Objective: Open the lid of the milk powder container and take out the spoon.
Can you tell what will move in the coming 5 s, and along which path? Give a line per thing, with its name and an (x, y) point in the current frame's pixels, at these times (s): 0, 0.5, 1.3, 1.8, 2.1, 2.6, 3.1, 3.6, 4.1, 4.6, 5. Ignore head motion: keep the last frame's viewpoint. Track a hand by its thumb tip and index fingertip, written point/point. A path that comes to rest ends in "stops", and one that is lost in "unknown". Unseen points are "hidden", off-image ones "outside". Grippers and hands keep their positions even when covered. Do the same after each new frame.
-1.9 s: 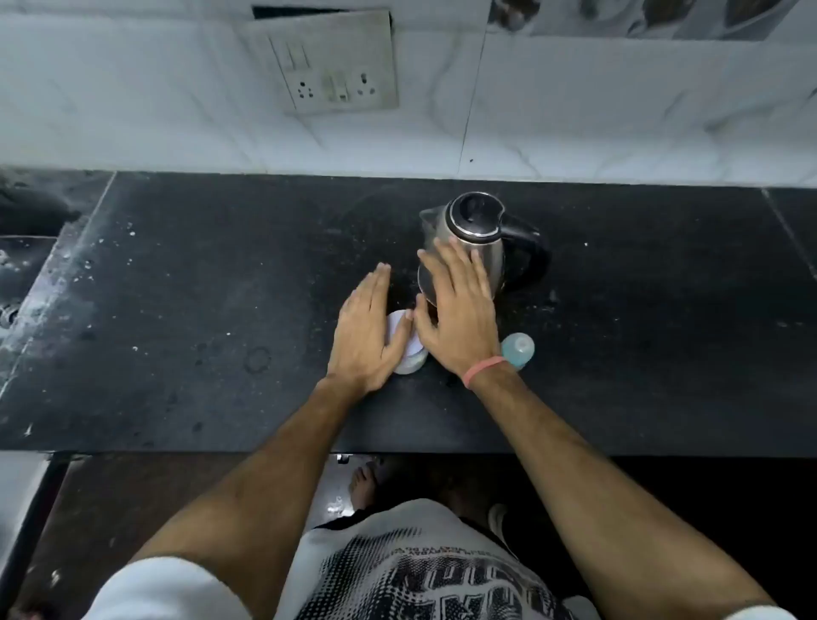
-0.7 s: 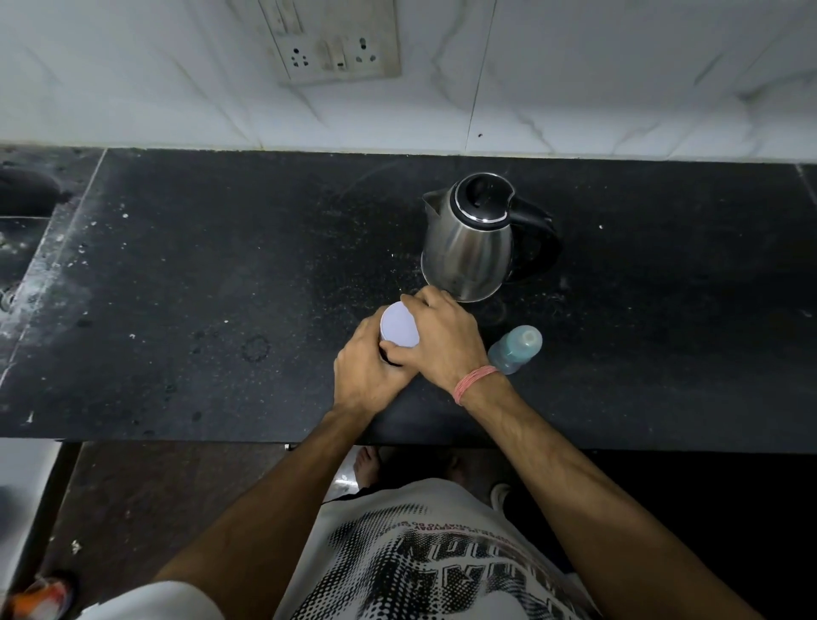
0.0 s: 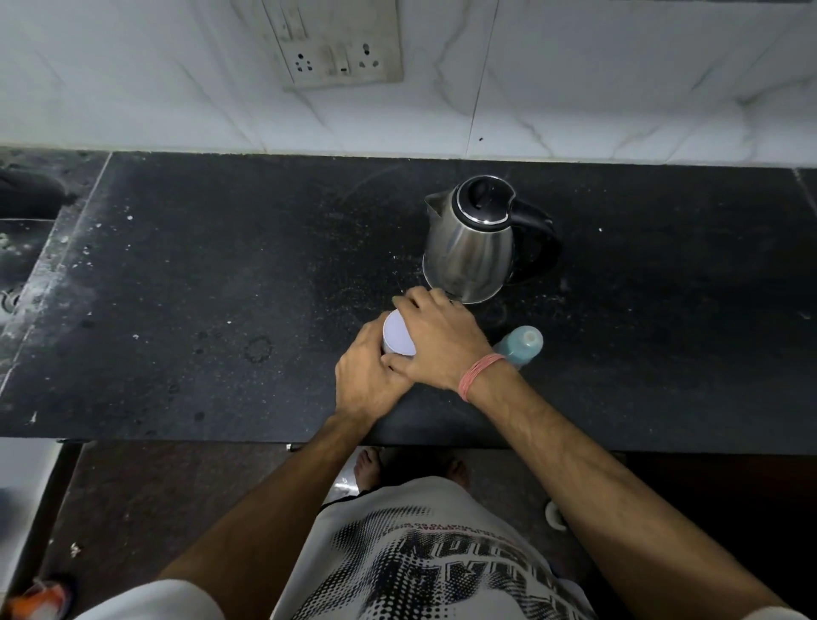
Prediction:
round lavender jar lid: (403, 331) (401, 335) (417, 320) (456, 363) (454, 380) (452, 385) (451, 385) (463, 389) (459, 389) stops
teal bottle ring with nipple: (521, 346) (521, 346) (521, 346) (521, 346) (521, 346) (521, 346) (521, 346) (521, 346) (521, 346) (526, 348) (525, 323)
clear plastic bottle cap: (527, 340) (527, 340) (527, 340) (527, 340) (527, 340) (527, 340) (527, 340) (527, 340) (527, 340) (529, 341) (535, 312)
left hand: (423, 353)/(395, 313) (429, 362)/(395, 317) (431, 362)/(397, 317) (434, 367)/(395, 318) (432, 371)/(392, 321) (432, 371)/(397, 319) (441, 376)/(363, 308) (478, 397)/(470, 363) (500, 383)/(490, 335) (532, 364)/(517, 334) (531, 356)/(508, 333)
right hand: (385, 351)/(398, 296) (390, 353)/(394, 304) (402, 347)/(409, 290) (436, 387)/(469, 376) (438, 405)/(472, 400) (438, 412)/(463, 406) (437, 411)/(455, 393) (485, 396)/(496, 397) (524, 381)/(532, 381) (497, 358)/(537, 324) (516, 326)/(539, 296)

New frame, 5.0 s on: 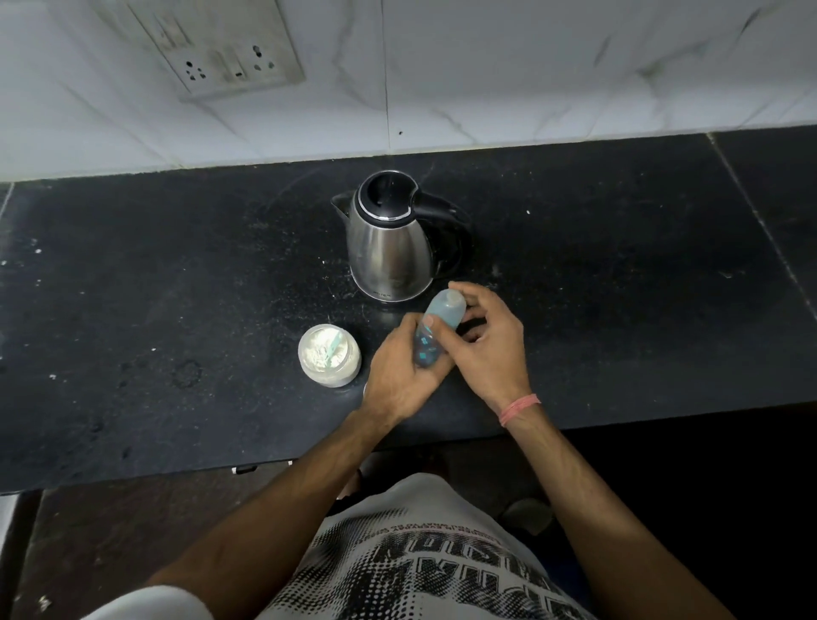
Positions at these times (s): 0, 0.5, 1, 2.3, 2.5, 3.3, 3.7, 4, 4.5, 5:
clear baby bottle body: (429, 345) (417, 345) (409, 346) (406, 331) (408, 327) (441, 345) stops
teal bottle ring with nipple: (442, 316) (424, 315) (420, 315) (436, 314) (437, 318) (459, 309) (445, 292) (439, 294) (428, 297) (427, 297)
clear plastic bottle cap: (449, 304) (430, 298) (430, 301) (449, 304) (453, 311) (475, 301) (465, 284) (460, 286) (448, 289) (458, 281)
left hand: (455, 348)/(433, 327) (435, 353)/(425, 333) (427, 337)/(417, 342) (431, 347)/(420, 328) (440, 330)/(421, 317) (472, 362)/(436, 317) (427, 297)/(429, 292) (429, 297)/(437, 298) (419, 309)/(429, 305) (414, 305)/(419, 305)
right hand: (430, 320)/(452, 288) (416, 310)/(417, 277) (427, 317)/(416, 267) (437, 313)/(439, 286) (439, 324)/(441, 295) (461, 312)/(471, 284) (450, 293)/(462, 264) (444, 292)/(456, 268) (437, 303)/(440, 269) (454, 291)/(457, 260)

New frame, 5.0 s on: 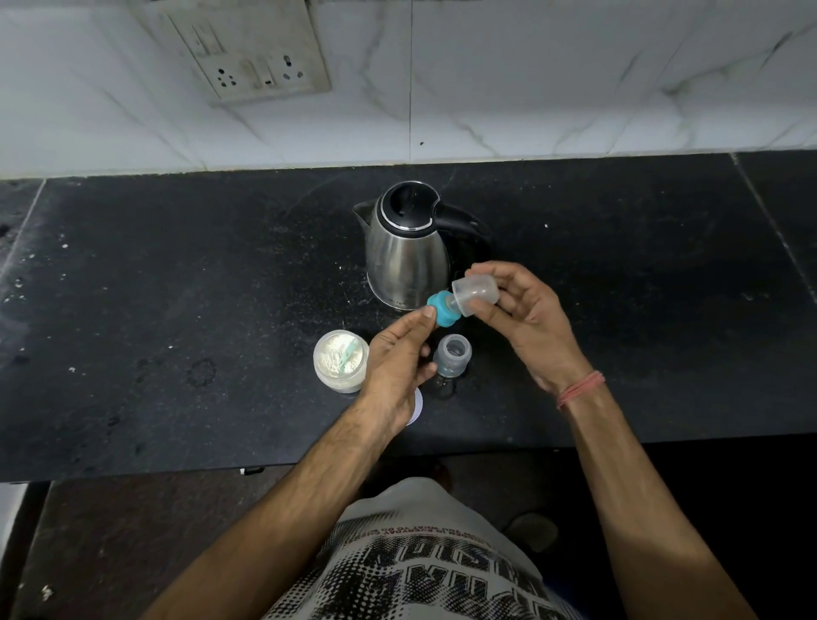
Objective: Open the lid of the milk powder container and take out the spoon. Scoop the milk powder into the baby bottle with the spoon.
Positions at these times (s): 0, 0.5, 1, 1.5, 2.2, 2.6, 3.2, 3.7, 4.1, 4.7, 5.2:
teal bottle ring with nipple: (444, 308) (486, 328) (512, 377) (504, 377) (497, 362) (495, 367) stops
clear plastic bottle cap: (476, 293) (530, 329) (541, 361) stops
left hand: (431, 315)/(435, 314) (472, 337)/(476, 333) (502, 383)/(502, 379) (493, 388)/(492, 382) (456, 391)/(452, 382) (446, 387)/(435, 376) (438, 396)/(425, 386) (380, 401)/(358, 407) (366, 386)/(318, 379) (369, 371)/(327, 335) (369, 369)/(327, 333)
right hand: (473, 303)/(476, 272) (517, 333)/(541, 310) (529, 374)/(542, 347) (508, 404)/(509, 354) (492, 374)/(506, 343) (490, 379)/(507, 341) (440, 367)/(471, 314) (397, 362)/(405, 329) (350, 359)/(351, 342) (346, 348)/(344, 329) (352, 348)/(351, 349)

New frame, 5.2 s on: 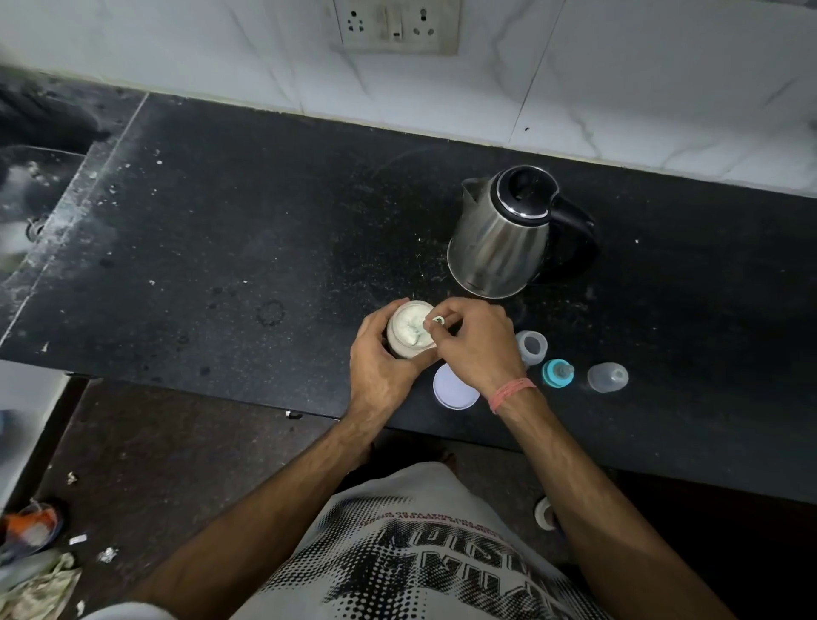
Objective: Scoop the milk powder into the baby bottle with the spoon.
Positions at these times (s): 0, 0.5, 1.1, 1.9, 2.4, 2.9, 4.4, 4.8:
small mint green spoon: (431, 325) (450, 316) (570, 331) (557, 347) (552, 350) (552, 349) (548, 351) (559, 348)
left hand: (448, 347)/(409, 302) (459, 356)/(397, 287) (545, 373)/(523, 304) (544, 374)/(530, 329) stops
right hand: (432, 322)/(431, 323) (473, 319)/(469, 319) (600, 344)/(593, 340) (578, 356)/(581, 347) (574, 363)/(576, 351) (575, 362)/(577, 349) (575, 368)/(573, 355) (581, 363)/(583, 354)

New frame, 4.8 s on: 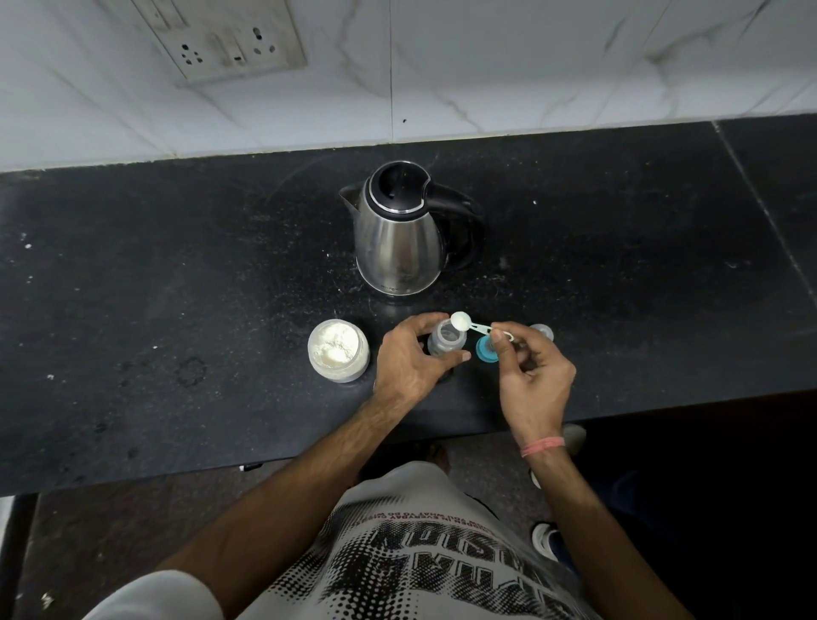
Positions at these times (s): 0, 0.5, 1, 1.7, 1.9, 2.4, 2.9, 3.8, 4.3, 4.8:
small mint green spoon: (477, 327) (465, 337) (465, 337) (471, 333) (465, 338) (463, 337) (464, 338) (470, 333) (455, 309) (348, 334)
left hand: (469, 357)/(448, 319) (469, 361)/(447, 322) (467, 360)/(445, 322) (469, 359)/(445, 320) (467, 360)/(445, 320) (469, 360)/(445, 320) (469, 361)/(447, 320) (467, 362)/(442, 318) (449, 351)/(406, 290) (373, 355)/(308, 310)
right hand: (498, 337)/(496, 327) (491, 348)/(483, 338) (492, 347)/(483, 337) (494, 343)/(490, 334) (490, 346)/(486, 338) (493, 348)/(483, 339) (495, 351)/(484, 341) (494, 346)/(489, 338) (476, 317)/(475, 314) (357, 338)/(350, 330)

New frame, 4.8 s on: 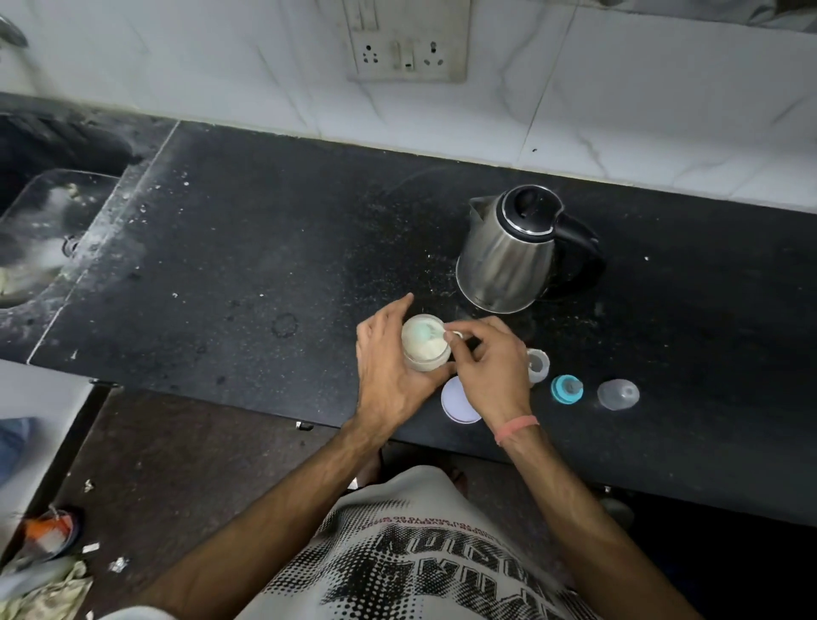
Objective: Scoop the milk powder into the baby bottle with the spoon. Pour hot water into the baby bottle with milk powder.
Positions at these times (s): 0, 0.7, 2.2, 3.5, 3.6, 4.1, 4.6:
clear baby bottle body: (534, 366) (534, 366) (528, 369) (463, 250) (460, 249) (461, 248) (481, 260)
small mint green spoon: (439, 332) (421, 340) (425, 341) hidden hidden hidden hidden
steel kettle with black handle: (511, 251) (511, 251) (511, 251) (513, 252) (513, 253) (530, 260) (578, 282)
left hand: (459, 358)/(410, 300) (451, 359)/(423, 317) (539, 390)/(532, 350) (483, 263)/(461, 226) (479, 263)/(456, 224) (478, 265)/(455, 225) (494, 282)/(482, 236)
right hand: (448, 338)/(445, 329) (434, 330)/(429, 331) (559, 399)/(568, 378) (566, 226)/(571, 249) (562, 222)/(571, 252) (573, 216)/(593, 241) (624, 217)/(652, 243)

